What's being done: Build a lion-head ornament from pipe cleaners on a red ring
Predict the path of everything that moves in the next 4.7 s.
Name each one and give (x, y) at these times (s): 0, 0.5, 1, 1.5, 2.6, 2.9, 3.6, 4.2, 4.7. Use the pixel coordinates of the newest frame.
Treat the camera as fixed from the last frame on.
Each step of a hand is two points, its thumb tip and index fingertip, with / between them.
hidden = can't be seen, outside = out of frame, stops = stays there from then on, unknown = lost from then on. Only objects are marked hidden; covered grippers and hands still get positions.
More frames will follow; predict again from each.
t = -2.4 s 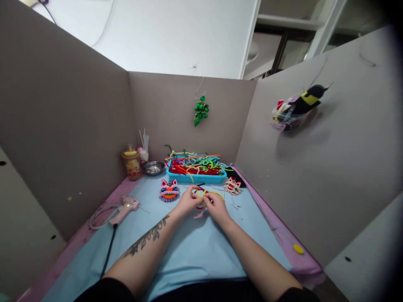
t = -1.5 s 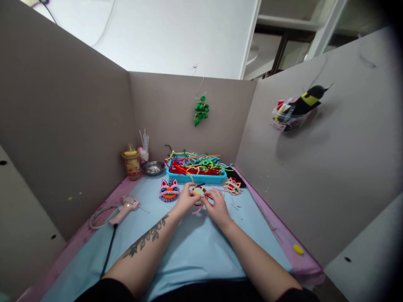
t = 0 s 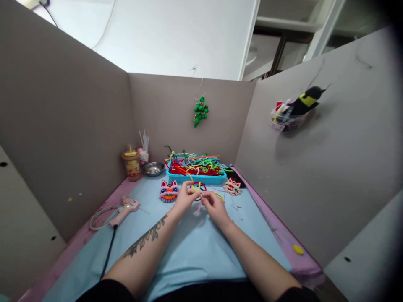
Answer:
red ring frame with yellow and pink pipe cleaners: (198, 192) (199, 193) (198, 192) (198, 192) (197, 192) (201, 194) (200, 200) (199, 198) (198, 196)
right hand: (203, 199)/(202, 198) (205, 199)/(202, 193) (205, 199)/(200, 193) (207, 199)/(199, 194) (202, 198)/(205, 196) (208, 194)/(210, 192) (205, 196)/(204, 202) stops

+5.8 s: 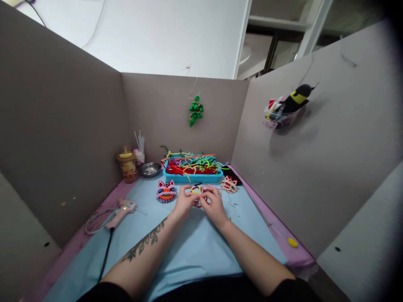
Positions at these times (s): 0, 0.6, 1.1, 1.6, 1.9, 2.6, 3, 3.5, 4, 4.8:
right hand: (202, 197)/(201, 199) (203, 196)/(201, 197) (203, 194)/(203, 194) (202, 193)/(204, 193) (204, 192)/(204, 198) (203, 194)/(201, 195) (202, 196)/(201, 198) (202, 196)/(200, 193) (202, 197)/(201, 199) (210, 190)/(208, 192)

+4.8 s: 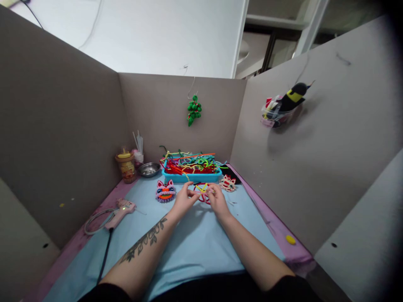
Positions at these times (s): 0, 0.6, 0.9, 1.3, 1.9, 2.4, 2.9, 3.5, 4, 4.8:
red ring frame with yellow and pink pipe cleaners: (201, 193) (198, 194) (198, 193) (198, 191) (199, 192) (198, 192) (196, 192) (195, 188) (195, 188) (195, 193)
left hand: (199, 195)/(194, 183) (198, 192)/(194, 183) (200, 194)/(195, 183) (202, 198)/(196, 184) (202, 199)/(198, 185) (202, 196)/(195, 183) (200, 194)/(192, 182) (192, 191)/(190, 180) (193, 191)/(190, 180) (199, 194)/(192, 184)
right hand: (209, 189)/(207, 192) (202, 193)/(202, 193) (203, 192)/(202, 194) (204, 192)/(203, 194) (203, 193)/(202, 195) (202, 193)/(201, 196) (202, 193)/(202, 194) (202, 194)/(202, 198) stops

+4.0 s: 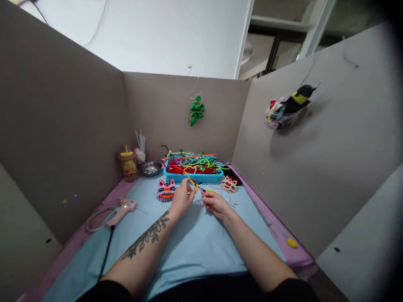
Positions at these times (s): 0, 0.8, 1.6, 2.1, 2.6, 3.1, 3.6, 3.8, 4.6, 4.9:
red ring frame with yellow and pink pipe cleaners: (196, 188) (196, 193) (197, 195) (200, 196) (199, 196) (199, 195) (200, 196) (201, 196) (200, 197) (197, 195)
left hand: (194, 191)/(191, 180) (200, 194)/(194, 184) (202, 194)/(195, 184) (201, 194)/(194, 184) (203, 194)/(195, 185) (203, 194)/(196, 184) (203, 195)/(196, 185) (204, 195)/(197, 185) (204, 195)/(197, 185) (202, 192)/(194, 184)
right hand: (202, 199)/(204, 198) (201, 196)/(203, 197) (202, 193)/(199, 192) stops

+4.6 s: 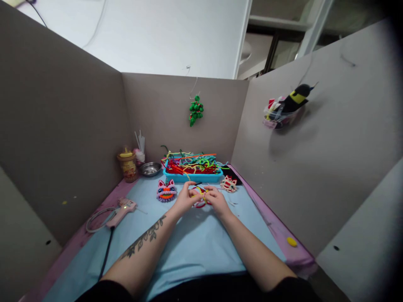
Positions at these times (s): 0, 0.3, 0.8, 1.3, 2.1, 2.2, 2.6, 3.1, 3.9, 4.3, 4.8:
red ring frame with yellow and pink pipe cleaners: (200, 197) (197, 195) (196, 196) (197, 197) (194, 196) (194, 196) (193, 193) (195, 192) stops
left hand: (204, 195)/(197, 185) (201, 192)/(193, 184) (200, 192)/(192, 185) (200, 193)/(192, 186) (195, 192)/(188, 185) (194, 191)/(187, 184) (193, 189)/(185, 184) (195, 191)/(190, 184) stops
right hand: (204, 195)/(203, 199) (204, 193)/(203, 197) (201, 198)/(199, 195) (201, 199)/(199, 199) (200, 202)/(197, 203) (200, 202)/(198, 202) (201, 199)/(200, 200) (202, 195)/(202, 193) (198, 197)/(202, 195) stops

